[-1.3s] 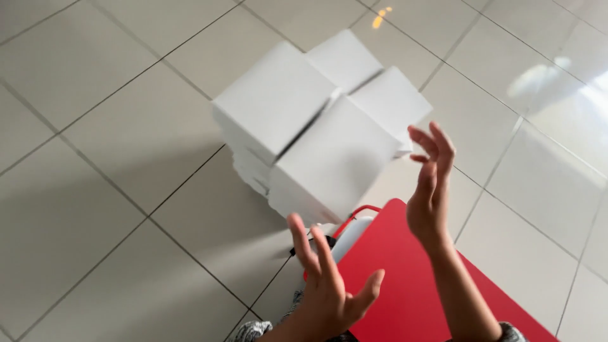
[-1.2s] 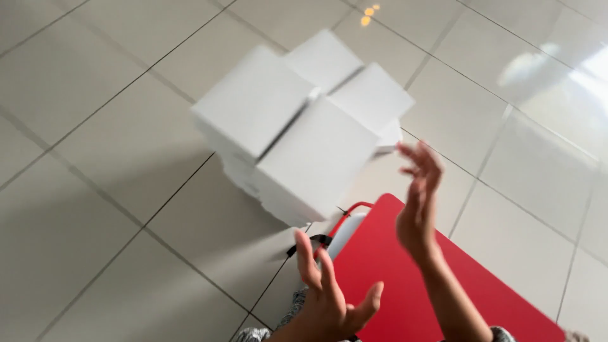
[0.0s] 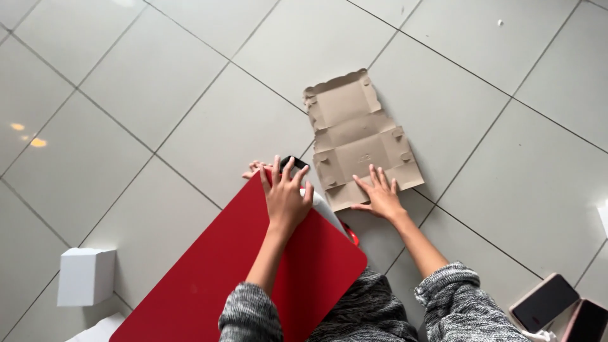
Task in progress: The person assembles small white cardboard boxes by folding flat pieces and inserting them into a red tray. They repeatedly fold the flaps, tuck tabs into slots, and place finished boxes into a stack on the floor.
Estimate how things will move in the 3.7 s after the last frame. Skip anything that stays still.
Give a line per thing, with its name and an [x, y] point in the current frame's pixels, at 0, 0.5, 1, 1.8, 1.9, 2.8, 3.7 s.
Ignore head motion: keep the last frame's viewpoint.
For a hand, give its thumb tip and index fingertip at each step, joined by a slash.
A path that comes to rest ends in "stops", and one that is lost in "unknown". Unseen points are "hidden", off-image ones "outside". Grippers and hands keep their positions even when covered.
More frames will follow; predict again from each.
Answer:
flat brown and white cardboard box blank: [357, 141] [352, 140] [352, 140] [349, 140] [349, 143] [254, 208] [201, 305]
left hand: [307, 184]/[306, 167] [359, 200]/[356, 175] [359, 185]/[358, 177] [380, 182]/[377, 176] [374, 204]/[369, 196] [184, 172]/[230, 140] outside/[221, 339]
right hand: [351, 207]/[351, 176] [370, 204]/[365, 188] [376, 202]/[365, 189] [374, 185]/[373, 185] [369, 176]/[364, 176] [323, 261]/[309, 263] [266, 317]/[253, 295]

